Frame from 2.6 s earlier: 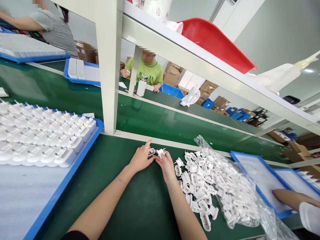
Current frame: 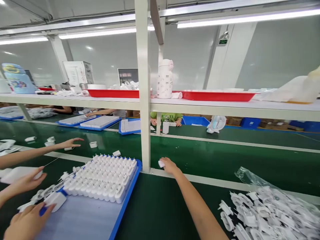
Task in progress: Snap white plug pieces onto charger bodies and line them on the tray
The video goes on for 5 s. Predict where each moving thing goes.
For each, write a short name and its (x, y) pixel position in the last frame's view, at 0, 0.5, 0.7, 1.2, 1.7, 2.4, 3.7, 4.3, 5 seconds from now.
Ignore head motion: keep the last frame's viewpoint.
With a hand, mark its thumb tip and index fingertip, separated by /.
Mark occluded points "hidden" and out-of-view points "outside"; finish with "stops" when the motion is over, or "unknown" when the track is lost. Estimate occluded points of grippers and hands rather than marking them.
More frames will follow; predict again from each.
white charger body: (162, 163) (172, 204) (175, 201) (174, 201) (186, 204) (185, 203) (66, 207) (67, 198) (94, 192)
white plug piece: hidden hidden hidden (222, 198) (187, 195) (186, 200) (64, 198) (60, 195) hidden
white charger body: (117, 153) (117, 153) (117, 153) (117, 153) (117, 153) (117, 153) (117, 153) (117, 153) (182, 160)
right hand: (166, 168)/(160, 160) (172, 191)/(171, 185) (193, 193)/(188, 186) (227, 204)/(219, 197) (190, 196)/(188, 192) (188, 200)/(185, 197) (182, 219)/(176, 216) stops

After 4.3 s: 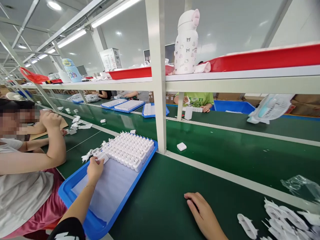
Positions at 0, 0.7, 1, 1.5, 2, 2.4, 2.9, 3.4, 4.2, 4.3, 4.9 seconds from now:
white charger body: (102, 159) (112, 159) hidden hidden hidden hidden hidden hidden hidden hidden hidden
white charger body: (182, 146) (202, 148) (208, 149) (203, 185) (194, 184) (191, 183) (192, 183) (186, 201) (106, 160) (106, 159) (108, 159)
white plug piece: hidden hidden hidden (246, 218) (231, 198) (199, 182) (199, 183) (191, 192) (102, 156) (102, 154) hidden
white charger body: (133, 132) (133, 132) (133, 132) (133, 132) (133, 132) (133, 132) (133, 132) (133, 132) (133, 132) (133, 132) (184, 145)
white plug piece: hidden hidden hidden hidden hidden (231, 192) (231, 192) (231, 192) (228, 196) (226, 195) (257, 213)
left hand: (104, 159)/(98, 158) (196, 151)/(191, 140) (201, 151)/(197, 142) (203, 195)/(200, 169) (197, 191)/(200, 177) (198, 190)/(198, 188) (196, 186)/(199, 185) (189, 198)/(189, 196) (108, 160)/(100, 162) (111, 158)/(103, 160) (186, 148)/(184, 142)
right hand: (189, 200)/(183, 197) (189, 199)/(185, 196) (197, 197)/(191, 193) (258, 227)/(237, 210) (229, 200)/(232, 199) (200, 183)/(199, 183) (199, 186)/(200, 186) (203, 198)/(197, 188) (231, 195)/(234, 198) (230, 196)/(234, 197) (259, 215)/(258, 212)

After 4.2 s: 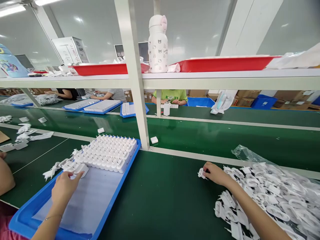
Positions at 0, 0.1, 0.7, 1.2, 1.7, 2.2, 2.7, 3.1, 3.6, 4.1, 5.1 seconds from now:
white charger body: (81, 171) (81, 169) (84, 168) (88, 167) (88, 167) (88, 167) (88, 167) hidden hidden hidden hidden
white charger body: (154, 140) (154, 140) (164, 139) (182, 169) (181, 172) (182, 172) (180, 172) (176, 191) (85, 184) (82, 175) hidden
white plug piece: (202, 173) (200, 173) (219, 178) (198, 170) (182, 168) (182, 169) (179, 168) (175, 186) (78, 183) (74, 174) hidden
left hand: (84, 171)/(73, 176) (87, 168)/(77, 172) (167, 142)/(165, 137) (183, 177)/(185, 163) (182, 176)/(182, 172) (183, 176)/(182, 172) (181, 172)/(182, 172) (110, 187)/(119, 182) (88, 189)/(88, 189) (85, 174)/(79, 180) (160, 132)/(156, 127)
right hand: (203, 172)/(206, 173) (203, 173)/(206, 172) (220, 179)/(220, 177) (199, 171)/(198, 169) (185, 170)/(182, 169) (185, 169)/(182, 168) (184, 172)/(184, 173) (179, 189)/(177, 183) (166, 189)/(164, 189) (167, 188)/(164, 193) (170, 182)/(167, 185)

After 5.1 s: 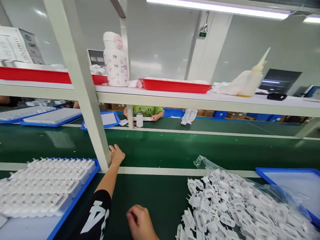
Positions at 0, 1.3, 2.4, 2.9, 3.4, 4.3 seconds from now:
white plug piece: hidden (196, 194) (174, 190) (185, 196) (165, 188) (155, 188)
white plug piece: hidden hidden (166, 198) (171, 212) (168, 212) (168, 212)
left hand: (127, 149)/(123, 143) (156, 200)/(159, 184) (161, 204)/(160, 188) (166, 216)/(172, 201) (155, 200)/(154, 182) (153, 192)/(153, 191)
right hand: (130, 215)/(126, 220) (194, 197)/(191, 196) (173, 191)/(175, 189) (185, 192)/(188, 192) (165, 189)/(166, 186) (155, 190)/(157, 191)

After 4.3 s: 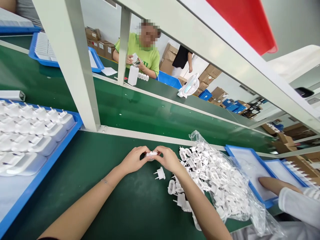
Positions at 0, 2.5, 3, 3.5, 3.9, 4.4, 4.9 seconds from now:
white charger body: (12, 95) (12, 95) (12, 95) (12, 95) (12, 95) (123, 118) (151, 151)
white plug piece: (160, 173) (160, 173) (160, 173) (160, 173) (160, 173) (160, 173) (162, 167)
right hand: (153, 156)/(154, 156) (113, 231)/(98, 218) outside/(101, 227) outside outside (141, 233)/(134, 226) (168, 169)/(163, 166)

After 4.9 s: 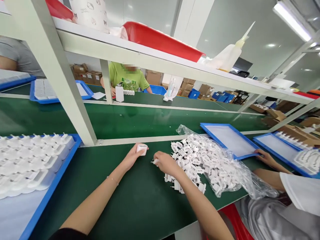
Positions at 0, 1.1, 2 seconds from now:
white charger body: (142, 149) (147, 159) (148, 162)
white plug piece: (155, 161) (149, 155) (148, 158)
left hand: (145, 149)/(146, 146) (146, 157)/(147, 158) (146, 164)/(147, 161)
right hand: (161, 162)/(156, 160) (152, 156)/(149, 155) (151, 163)/(147, 159)

